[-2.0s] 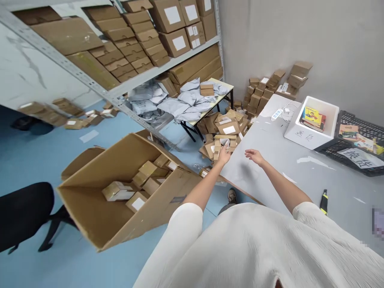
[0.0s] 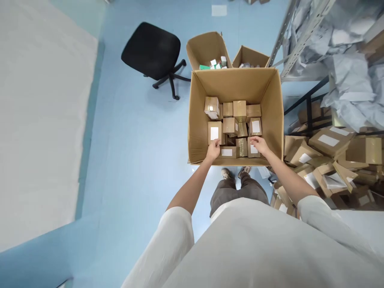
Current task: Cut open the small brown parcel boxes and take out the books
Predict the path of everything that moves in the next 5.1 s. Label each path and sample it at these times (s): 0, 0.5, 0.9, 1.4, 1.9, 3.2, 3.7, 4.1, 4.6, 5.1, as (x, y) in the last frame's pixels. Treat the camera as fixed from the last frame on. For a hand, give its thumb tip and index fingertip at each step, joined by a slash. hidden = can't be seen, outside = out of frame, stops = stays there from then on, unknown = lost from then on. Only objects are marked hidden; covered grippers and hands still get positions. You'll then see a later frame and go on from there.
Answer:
small brown parcel box with white label: (215, 133) (215, 133) (215, 133) (215, 134) (215, 134) (270, 130) (357, 211) (350, 250) (359, 253) (349, 253)
left hand: (219, 146)/(221, 140) (218, 143)/(217, 140) (216, 146)/(215, 141) (218, 146)/(213, 140) (217, 144)/(209, 137) (258, 152)/(261, 135) (323, 221)/(341, 209) (326, 250)/(339, 246) (339, 256)/(348, 248) (319, 220)/(328, 215)
right hand: (251, 142)/(249, 140) (233, 144)/(231, 143) (221, 146)/(221, 145) (221, 145)/(223, 144) (222, 143)/(221, 141) (262, 154)/(277, 140) (330, 227)/(356, 227) (334, 263)/(345, 257) (339, 263)/(346, 258) (325, 227)/(328, 217)

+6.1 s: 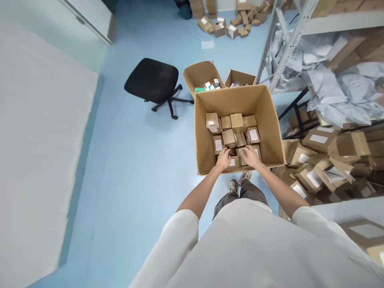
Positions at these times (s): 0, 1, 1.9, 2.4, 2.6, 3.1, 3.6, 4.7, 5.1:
small brown taped parcel box: (229, 138) (226, 138) (230, 135) (241, 127) (254, 125) (323, 144) (357, 203) (375, 237) (375, 237)
left hand: (228, 157)/(231, 150) (225, 148)/(224, 144) (229, 145)/(227, 139) (237, 142)/(238, 132) (246, 142)/(248, 131) (302, 163)/(316, 151) (337, 215)/(357, 208) (343, 224)/(361, 221) (282, 177)/(291, 170)
right hand: (243, 155)/(241, 150) (232, 148)/(231, 144) (235, 145)/(234, 140) (244, 142)/(245, 134) (254, 144)/(257, 134) (314, 169)/(327, 159) (353, 227)/(362, 221) (359, 236)/(366, 227) (295, 185)/(298, 174)

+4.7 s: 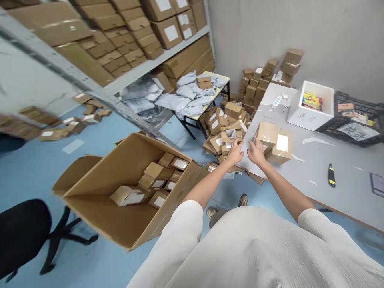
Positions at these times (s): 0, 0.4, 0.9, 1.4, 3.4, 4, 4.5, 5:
small brown parcel box with yellowish tape: (153, 170) (153, 170) (153, 170) (153, 170) (152, 171) (153, 173) (143, 171) (136, 152)
left hand: (242, 152)/(244, 142) (191, 171)/(192, 161) (157, 197)/(157, 189) (155, 204)/(155, 197) (159, 178)/(150, 179) (157, 181)/(149, 180) (144, 180)/(135, 178) (125, 169)/(119, 163)
right hand: (249, 149)/(248, 141) (198, 166)/(196, 158) (166, 182)/(162, 177) (165, 180)/(165, 177) (154, 175)/(158, 170) (157, 177)/(163, 171) (149, 174)/(159, 169) (144, 160)/(157, 158)

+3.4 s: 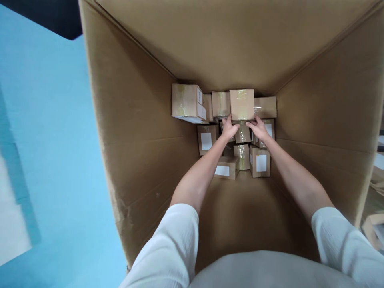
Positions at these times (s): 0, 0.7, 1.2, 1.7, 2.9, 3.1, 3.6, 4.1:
small brown parcel box with yellowish tape: (242, 105) (251, 125) (275, 153) hidden outside outside outside outside
left hand: (239, 125)/(232, 110) (245, 145)/(238, 130) (263, 176)/(258, 153) unknown
right hand: (244, 122)/(249, 113) (252, 145)/(260, 139) (279, 177)/(286, 171) outside outside outside outside outside

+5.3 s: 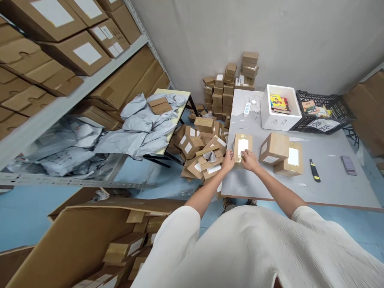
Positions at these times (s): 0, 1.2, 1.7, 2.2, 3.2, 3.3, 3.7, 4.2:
small brown taped parcel box: (275, 149) (275, 149) (275, 149) (275, 149) (272, 143) (271, 142) (269, 145) (262, 144)
left hand: (233, 159)/(233, 149) (241, 158)/(236, 152) (236, 165)/(236, 156) (246, 161)/(249, 152) (270, 151)/(263, 134) (271, 153)/(262, 138) (268, 160)/(266, 151) (269, 158)/(264, 147)
right hand: (242, 160)/(241, 153) (248, 155)/(250, 151) (246, 161)/(245, 155) (254, 157)/(253, 150) (277, 149)/(282, 135) (276, 150)/(281, 138) (277, 156)/(277, 152) (272, 156)/(269, 153)

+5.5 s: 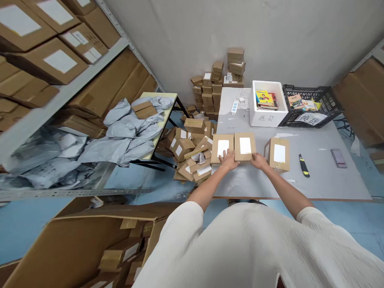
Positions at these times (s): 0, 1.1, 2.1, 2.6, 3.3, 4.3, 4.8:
small brown parcel box with white label: (279, 154) (286, 149) (282, 153) (293, 153) (296, 157) (293, 153) (294, 153)
left hand: (239, 163)/(235, 151) (279, 162)/(279, 155) (272, 150)/(273, 142) (284, 156)/(276, 145) (284, 152)/(274, 143) (279, 153)/(274, 144) (283, 154)/(275, 142)
right hand: (251, 160)/(251, 158) (289, 153)/(287, 150) (293, 166)/(294, 163) (304, 157)/(304, 149) (303, 153)/(302, 145) (304, 153)/(303, 147) (304, 155)/(300, 143)

